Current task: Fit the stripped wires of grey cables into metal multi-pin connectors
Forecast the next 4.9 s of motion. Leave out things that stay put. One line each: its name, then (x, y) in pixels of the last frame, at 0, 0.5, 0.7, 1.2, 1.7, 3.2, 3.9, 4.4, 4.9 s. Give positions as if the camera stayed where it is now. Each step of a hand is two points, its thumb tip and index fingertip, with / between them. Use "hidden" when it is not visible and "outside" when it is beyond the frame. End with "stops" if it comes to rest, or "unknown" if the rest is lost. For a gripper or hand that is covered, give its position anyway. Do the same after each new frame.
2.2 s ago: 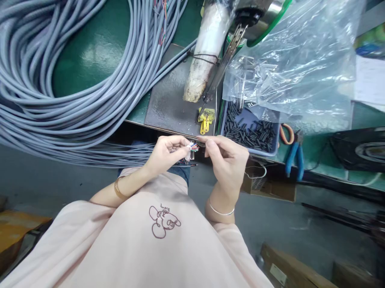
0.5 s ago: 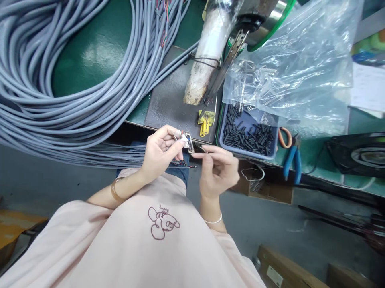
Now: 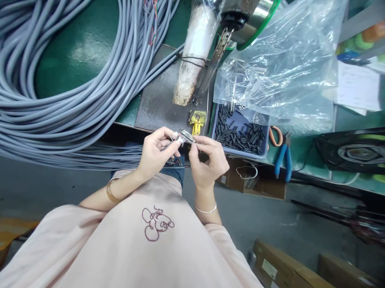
metal multi-pin connector: (187, 136) (190, 124) (191, 122) (189, 123) (188, 122) (183, 155) (169, 173) (183, 145) (189, 138)
grey cable with stripped wires: (168, 143) (171, 134) (172, 132) (171, 133) (170, 132) (162, 156) (150, 177) (165, 154) (168, 149)
thin silver solder wire: (208, 110) (207, 101) (205, 104) (206, 103) (204, 105) (221, 154) (199, 167) (227, 140) (202, 119)
left hand: (186, 143)/(176, 143) (185, 129)/(177, 131) (185, 126)/(179, 129) (184, 127)/(180, 131) (182, 126)/(179, 129) (176, 157)/(173, 153) (169, 179)/(162, 169) (185, 155)/(171, 152) (192, 150)/(183, 150)
right hand: (193, 143)/(192, 147) (195, 134)/(193, 140) (193, 133)/(193, 138) (191, 135)/(190, 141) (191, 133)/(190, 138) (206, 177)/(198, 170) (169, 178)/(164, 168) (277, 191)/(274, 175) (194, 144)/(194, 148)

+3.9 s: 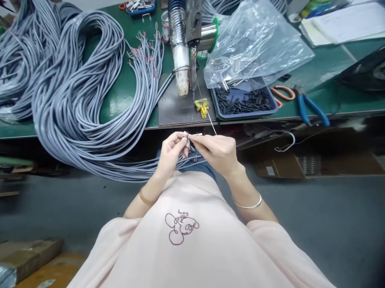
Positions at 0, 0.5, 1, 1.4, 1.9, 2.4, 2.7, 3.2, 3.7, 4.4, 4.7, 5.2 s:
metal multi-pin connector: (192, 137) (196, 117) (198, 113) (193, 109) (194, 107) (195, 104) (198, 111) (196, 111) (194, 105) stops
grey cable with stripped wires: (180, 144) (185, 128) (186, 124) (184, 119) (185, 117) (186, 115) (188, 122) (186, 122) (185, 116) (185, 112) (185, 114) (184, 115)
thin silver solder wire: (212, 124) (220, 96) (203, 98) (201, 98) (201, 97) (201, 96) (202, 102) (201, 103) (201, 98) stops
left hand: (192, 136)/(187, 138) (199, 121)/(189, 127) (203, 117)/(197, 122) (194, 114)/(189, 116) (192, 113)/(190, 114) (194, 112)/(191, 111) (198, 117)/(197, 118) (195, 118)/(190, 118) (194, 112)/(190, 112) (193, 109)/(190, 109) (194, 111)/(189, 111) (196, 110)/(190, 111)
right hand: (193, 140)/(188, 138) (266, 104)/(260, 97) (204, 117)/(205, 118) (200, 115)/(201, 116) (200, 112)/(200, 115) (201, 110)/(203, 112) (202, 116)/(205, 116) (205, 116)/(205, 116) (201, 111)/(203, 115) (200, 109)/(201, 110) (200, 111)/(202, 116) (199, 110)/(201, 113)

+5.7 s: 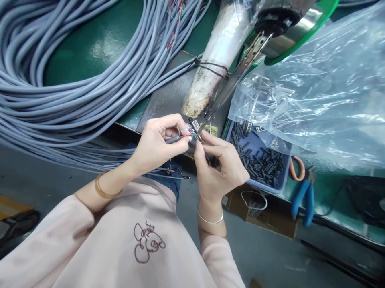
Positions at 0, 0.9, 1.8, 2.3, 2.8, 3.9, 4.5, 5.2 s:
metal multi-pin connector: (196, 130) (196, 131) (194, 147) (190, 152) (189, 147) (199, 133) (196, 137) (193, 151)
grey cable with stripped wires: (173, 140) (173, 140) (172, 151) (169, 157) (167, 149) (176, 139) (175, 144) (165, 160)
thin silver solder wire: (210, 128) (210, 129) (208, 143) (208, 139) (217, 141) (219, 123) (218, 126) (218, 130)
left hand: (188, 141)/(185, 141) (186, 142)/(186, 141) (183, 155)/(182, 156) (178, 164)/(179, 165) (183, 154)/(177, 149) (198, 137)/(188, 132) (191, 145)/(187, 139) (181, 165)/(182, 165)
right hand: (197, 142)/(196, 150) (195, 144)/(197, 153) (199, 160)/(196, 160) (193, 165)/(189, 166) (225, 173)/(239, 164) (200, 148)/(200, 152) (198, 150)/(198, 155) (199, 159)/(199, 165)

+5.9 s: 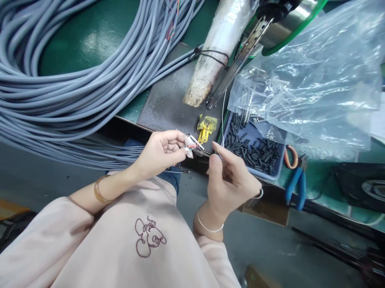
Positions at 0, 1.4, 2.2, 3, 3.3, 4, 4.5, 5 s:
metal multi-pin connector: (197, 144) (191, 139) (197, 123) (197, 124) (196, 119) (199, 131) (197, 154) (201, 151)
grey cable with stripped wires: (176, 150) (170, 149) (176, 132) (175, 134) (174, 131) (175, 135) (173, 152) (172, 160)
thin silver solder wire: (223, 116) (217, 125) (221, 112) (222, 110) (221, 108) (220, 115) (218, 126) (220, 120)
left hand: (192, 155)/(193, 150) (191, 152)/(181, 149) (194, 132)/(184, 130) (193, 133)/(187, 132) (191, 131)/(189, 131) (196, 142)/(185, 138) (194, 162)/(187, 156) (186, 160)/(190, 167)
right hand: (212, 156)/(214, 145) (212, 152)/(216, 152) (200, 141)/(202, 147) (201, 140)/(202, 147) (200, 136)/(201, 143) (205, 150)/(207, 156) (202, 152)/(207, 158) (220, 158)/(220, 160)

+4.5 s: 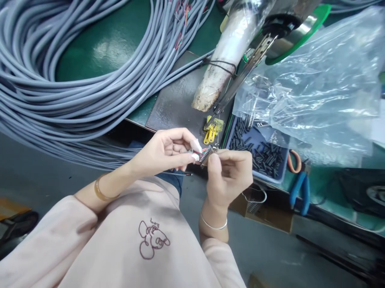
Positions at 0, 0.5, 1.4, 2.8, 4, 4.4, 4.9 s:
metal multi-pin connector: (206, 155) (210, 153) (200, 137) (205, 127) (195, 173) (220, 179) (203, 148)
grey cable with stripped wires: (183, 153) (181, 162) (181, 143) (184, 135) (179, 171) (189, 172) (185, 150)
thin silver solder wire: (226, 130) (228, 123) (226, 122) (228, 115) (266, 129) hidden hidden
small black sleeve: hidden hidden hidden hidden hidden (249, 141) (211, 151)
left hand: (203, 163)/(197, 157) (194, 161)/(198, 168) (199, 147)/(186, 143) (199, 136)/(192, 133) (181, 174)/(188, 177) (203, 188)/(198, 179) (202, 160)/(199, 157)
right hand: (210, 153)/(215, 160) (228, 159)/(228, 161) (205, 154)/(208, 155) (208, 141)/(209, 145) (265, 149)/(258, 156) (240, 139)/(252, 142) (219, 151)/(215, 156)

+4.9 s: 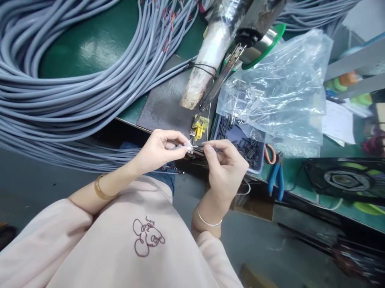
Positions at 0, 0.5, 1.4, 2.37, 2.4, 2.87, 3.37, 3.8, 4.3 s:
metal multi-pin connector: (192, 143) (194, 143) (188, 135) (194, 119) (194, 119) (191, 122) (193, 123) (193, 121) (188, 163)
grey cable with stripped wires: (176, 146) (175, 150) (171, 143) (175, 126) (175, 126) (174, 127) (175, 128) (176, 125) (173, 163)
thin silver solder wire: hidden hidden hidden (202, 105) (202, 105) (203, 110) (210, 114) (211, 112) hidden
small black sleeve: (199, 146) (188, 150) (183, 143) (188, 126) (187, 125) hidden hidden hidden hidden
left hand: (191, 154)/(189, 152) (186, 157)/(188, 147) (186, 147)/(176, 144) (189, 129)/(181, 126) (189, 129)/(181, 126) (189, 132)/(180, 127) (189, 133)/(180, 127) (189, 129)/(180, 125) (176, 170)/(176, 170)
right hand: (206, 145)/(203, 151) (190, 149)/(188, 155) (225, 151)/(230, 142) (197, 130)/(197, 133) (197, 129)/(197, 132) (197, 134)/(195, 137) (195, 138)/(197, 138) (193, 135)/(194, 138) unknown

